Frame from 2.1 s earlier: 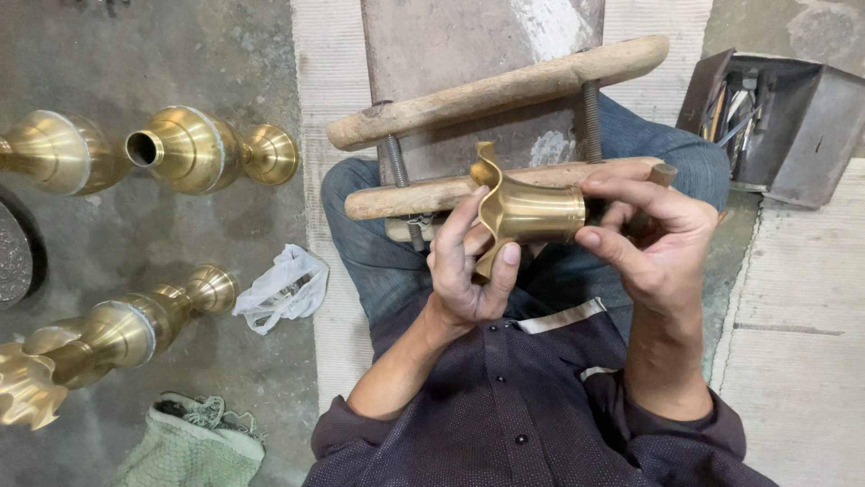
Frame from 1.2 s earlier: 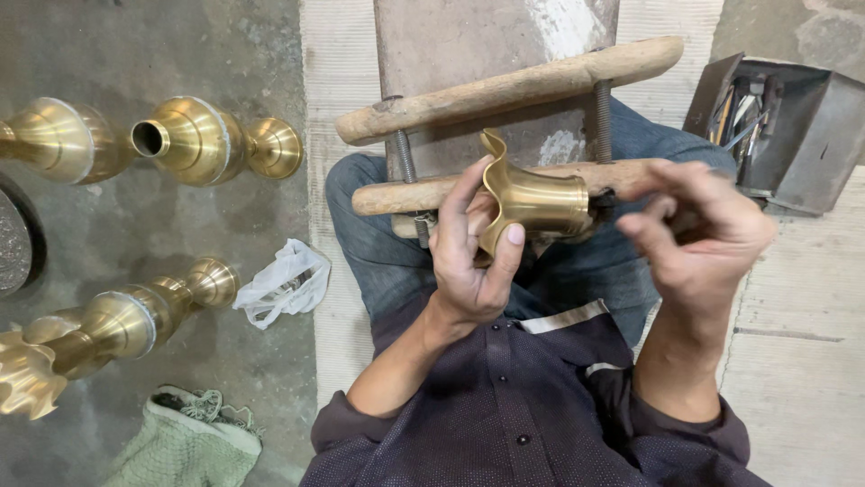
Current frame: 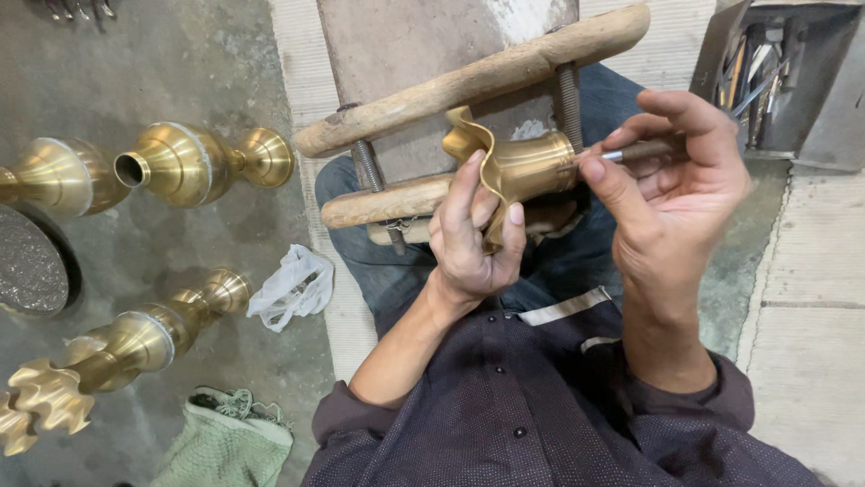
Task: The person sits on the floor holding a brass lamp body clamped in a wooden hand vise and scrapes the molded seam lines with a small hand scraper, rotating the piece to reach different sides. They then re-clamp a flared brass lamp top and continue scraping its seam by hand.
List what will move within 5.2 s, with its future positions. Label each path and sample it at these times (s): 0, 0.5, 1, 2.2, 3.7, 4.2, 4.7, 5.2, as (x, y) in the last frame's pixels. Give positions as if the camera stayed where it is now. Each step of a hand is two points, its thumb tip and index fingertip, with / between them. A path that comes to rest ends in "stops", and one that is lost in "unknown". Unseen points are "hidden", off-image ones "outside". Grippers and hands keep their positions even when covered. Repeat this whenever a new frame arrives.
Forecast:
flared brass lamp top with wavy rim: (520, 168) (526, 127) (534, 133) stops
wooden-handled hand scraper: (641, 152) (639, 113) (653, 120) (651, 119) (643, 124) (636, 134) stops
left hand: (515, 199)/(465, 157) (523, 160)/(483, 96) (526, 167)/(476, 106) (528, 171)/(510, 131) (527, 172)/(510, 135) (523, 168)/(500, 127) (530, 168)/(508, 130) (529, 164)/(512, 124)
right hand: (586, 156)/(648, 99) (579, 116)/(636, 72) (591, 123)/(655, 79) (597, 115)/(654, 86) (597, 117)/(640, 147) (591, 130)/(639, 156) stops

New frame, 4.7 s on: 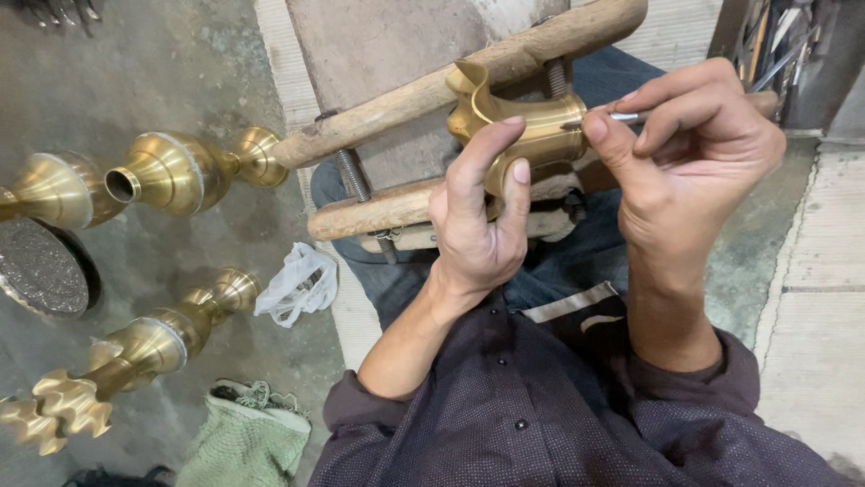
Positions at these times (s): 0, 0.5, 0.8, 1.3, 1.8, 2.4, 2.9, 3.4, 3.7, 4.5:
left hand: (526, 165)/(500, 128) (525, 161)/(504, 121) (520, 149)/(497, 116) (519, 147)/(499, 111) (518, 134)/(490, 86) (507, 164)/(471, 101) (504, 147)/(461, 82) (503, 144)/(465, 76) (497, 143)/(462, 73) (519, 220)/(457, 58)
right hand: (591, 113)/(639, 142) (592, 116)/(637, 147) (581, 120)/(632, 154) (585, 115)/(631, 146) (581, 124)/(635, 156) (575, 111)/(624, 144) (573, 122)/(627, 157) stops

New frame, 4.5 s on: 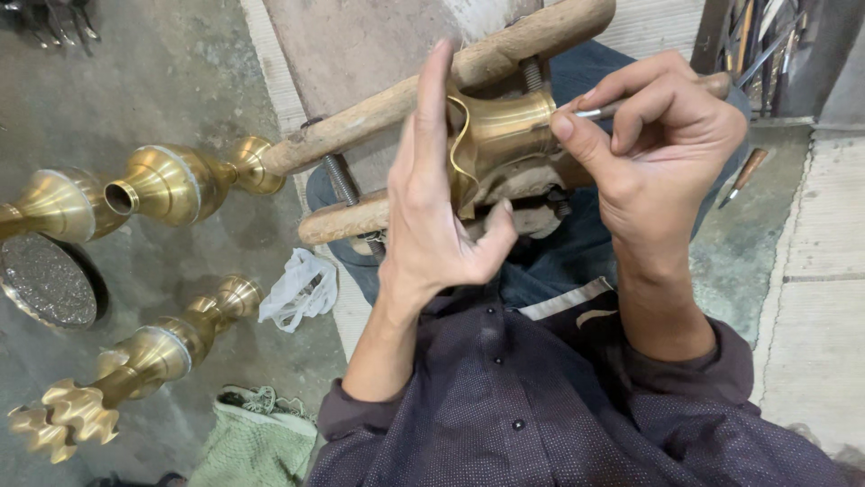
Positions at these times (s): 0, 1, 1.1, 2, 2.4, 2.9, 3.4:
flared brass lamp top with wavy rim: (497, 133) (495, 131) (497, 131) (502, 148) stops
wooden-handled hand scraper: (615, 108) (614, 106) (613, 108) (623, 129) stops
left hand: (506, 218)/(437, 61) (494, 191)/(455, 77) (496, 190)/(456, 76) (506, 198)/(460, 87) (516, 217)/(470, 89) (511, 214)/(470, 100) (507, 207)/(464, 95)
right hand: (557, 113)/(612, 145) (559, 109)/(613, 139) (558, 113)/(612, 142) (572, 129)/(629, 136) (570, 130)/(615, 138) (570, 130)/(624, 144) (568, 126)/(617, 150)

